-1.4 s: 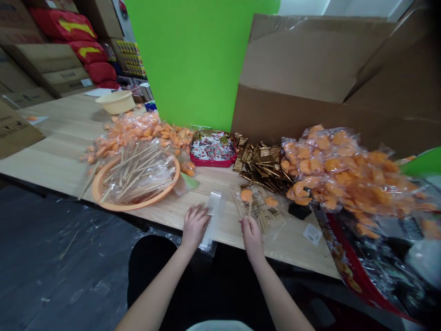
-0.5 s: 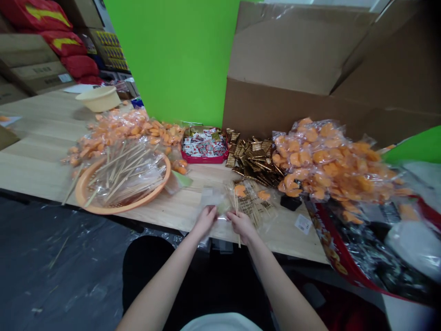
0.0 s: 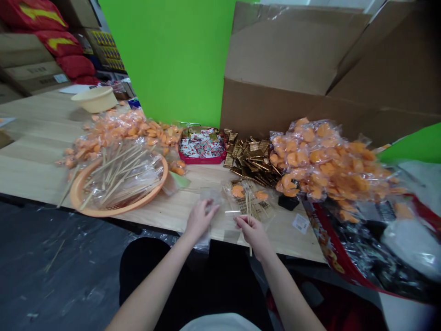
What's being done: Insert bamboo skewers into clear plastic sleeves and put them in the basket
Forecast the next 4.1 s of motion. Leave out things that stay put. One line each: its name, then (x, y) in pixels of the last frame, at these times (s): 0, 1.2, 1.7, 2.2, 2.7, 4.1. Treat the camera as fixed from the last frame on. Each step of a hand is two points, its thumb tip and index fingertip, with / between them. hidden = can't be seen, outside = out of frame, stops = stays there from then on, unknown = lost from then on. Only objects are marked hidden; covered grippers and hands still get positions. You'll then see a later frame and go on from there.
pair of bamboo skewers: (249, 221) (271, 213) (272, 213) (272, 220) (248, 235) (239, 252)
clear plastic sleeve: (232, 226) (228, 266) (229, 265) (226, 269) (227, 268) (238, 257)
left hand: (216, 208)/(217, 204) (239, 259)/(244, 245) (237, 251)/(246, 243) (240, 261)/(248, 249) (245, 255)/(252, 245) (239, 246)/(248, 246)
right hand: (237, 217)/(236, 222) (270, 201)/(262, 216) (271, 203)/(261, 218) (267, 213)/(259, 227) (277, 209)/(275, 185) (246, 239)/(240, 238)

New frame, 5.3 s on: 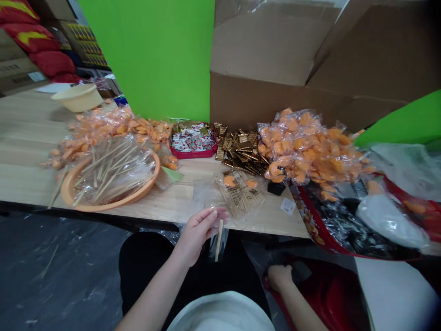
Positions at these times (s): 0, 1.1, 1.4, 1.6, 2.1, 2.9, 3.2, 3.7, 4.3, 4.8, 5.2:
pair of bamboo skewers: (219, 241) (234, 257) (235, 267) (234, 274) (230, 262) (146, 185) (119, 160) hidden hidden hidden hidden
clear plastic sleeve: (219, 239) (233, 255) (235, 266) (234, 272) (230, 264) (173, 225) (119, 156) hidden hidden hidden hidden
left hand: (217, 211)/(225, 209) (228, 218)/(236, 218) (233, 231)/(233, 219) (228, 227)/(228, 222) (230, 225)/(228, 216) (175, 203)/(179, 203) (149, 173)/(144, 157) (199, 218)/(201, 211) (241, 204)/(233, 200) (235, 200)/(233, 196) (233, 191)/(233, 188)
right hand: (256, 259)/(260, 268) (248, 237)/(241, 238) (235, 228)/(235, 223) (240, 233)/(232, 235) (252, 215)/(243, 206) (243, 216)/(241, 220) (244, 205)/(244, 207) (245, 210)/(247, 213) (260, 189)/(257, 194) (253, 188)/(253, 183) (251, 187)/(249, 188)

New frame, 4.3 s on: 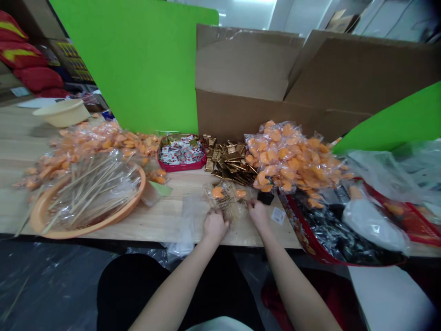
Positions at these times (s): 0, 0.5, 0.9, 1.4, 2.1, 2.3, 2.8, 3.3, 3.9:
pile of loose bamboo skewers: (229, 203) (229, 202) (231, 206) (236, 212) stops
left hand: (230, 218)/(222, 214) (224, 213)/(222, 209) (222, 205)/(222, 201) (214, 213)/(214, 213) (191, 230)/(191, 218) (187, 226)/(181, 215) (172, 223)/(170, 209) (164, 213)/(165, 202) (155, 213)/(142, 199)
right hand: (249, 200)/(246, 206) (241, 200)/(241, 195) (239, 198)/(238, 199) (254, 197)/(254, 198) (243, 223)/(244, 220) (240, 221)/(241, 216) (202, 209)/(199, 204) (183, 200)/(180, 192) (159, 196)/(154, 193)

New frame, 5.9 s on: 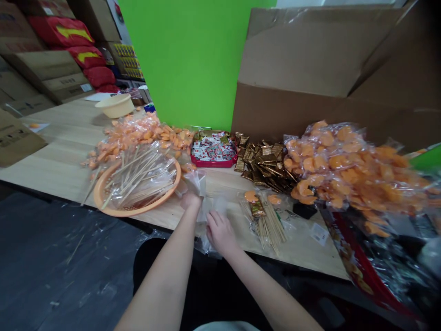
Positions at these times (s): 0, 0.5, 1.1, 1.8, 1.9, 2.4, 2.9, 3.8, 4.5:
stack of clear plastic sleeves: (198, 190) (202, 189) (221, 218) stops
clear plastic sleeve: hidden hidden hidden (211, 248) (211, 258) (211, 222) (238, 259) (238, 282) (242, 303)
pair of bamboo skewers: hidden hidden hidden hidden hidden hidden hidden (275, 250) (266, 268)
left hand: (198, 194)/(193, 193) (205, 186)/(203, 186) (213, 219)/(211, 209) (203, 225)/(210, 232) (210, 210)/(219, 224) (211, 191)/(216, 199) (231, 232)/(230, 225) (244, 255)/(250, 258) (259, 274)/(265, 276)
right hand: (211, 228)/(208, 216) (220, 237)/(221, 223) (237, 246)/(234, 235) (225, 233)/(219, 229) (221, 241)/(216, 236) (292, 243)/(281, 236) (259, 244)/(255, 240) (277, 256)/(278, 262) (278, 240)/(271, 249)

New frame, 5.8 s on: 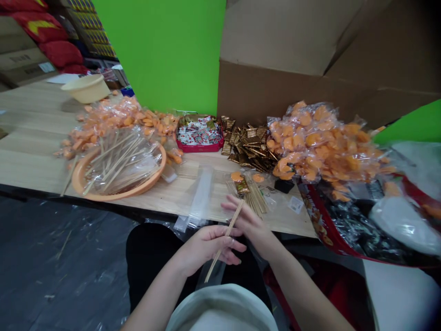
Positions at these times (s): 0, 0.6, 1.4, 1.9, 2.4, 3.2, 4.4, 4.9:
clear plastic sleeve: (217, 257) (219, 233) (223, 252) (227, 243) (229, 253) (232, 255) (124, 159) hidden
pair of bamboo skewers: (224, 242) (222, 228) (221, 251) (228, 243) (231, 254) (234, 257) (124, 157) hidden
left hand: (233, 240)/(239, 236) (229, 243)/(226, 210) (225, 220)/(234, 218) (229, 224)/(237, 224) (220, 213)/(226, 215) (226, 219)/(228, 216) (141, 166)/(141, 156) (207, 219)/(213, 216)
right hand: (237, 211)/(228, 197) (232, 217)/(231, 222) (230, 225)/(223, 215) (244, 215)/(238, 214) (272, 251)/(267, 248) (246, 228)/(235, 228) (247, 217)/(245, 218) (262, 205)/(259, 210)

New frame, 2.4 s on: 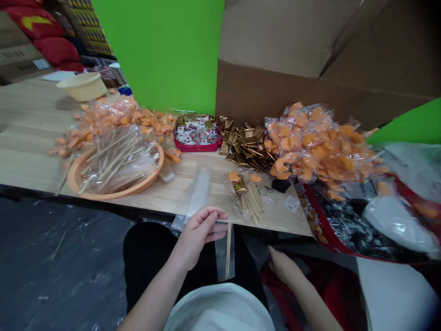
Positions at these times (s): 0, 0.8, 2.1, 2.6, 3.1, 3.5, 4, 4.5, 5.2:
clear plastic sleeve: (226, 250) (229, 252) (122, 158) hidden hidden hidden hidden hidden hidden
pair of bamboo skewers: (228, 251) (231, 254) (121, 156) hidden hidden hidden hidden hidden hidden
pair of bamboo skewers: hidden hidden hidden hidden hidden (278, 238) (244, 243) (229, 209) (238, 184)
clear plastic sleeve: hidden hidden hidden hidden hidden hidden hidden (199, 190) (200, 235)
left hand: (218, 211)/(223, 213) (224, 217)/(226, 214) (139, 165)/(139, 154) (205, 218)/(211, 214) (240, 228)/(242, 227) (251, 231)/(251, 229) (207, 195)/(209, 186) (199, 200)/(205, 197) (211, 216)/(207, 210)
right hand: (269, 249)/(265, 246) (243, 225)/(233, 225) (245, 215)/(243, 216) (260, 204)/(257, 209) unknown

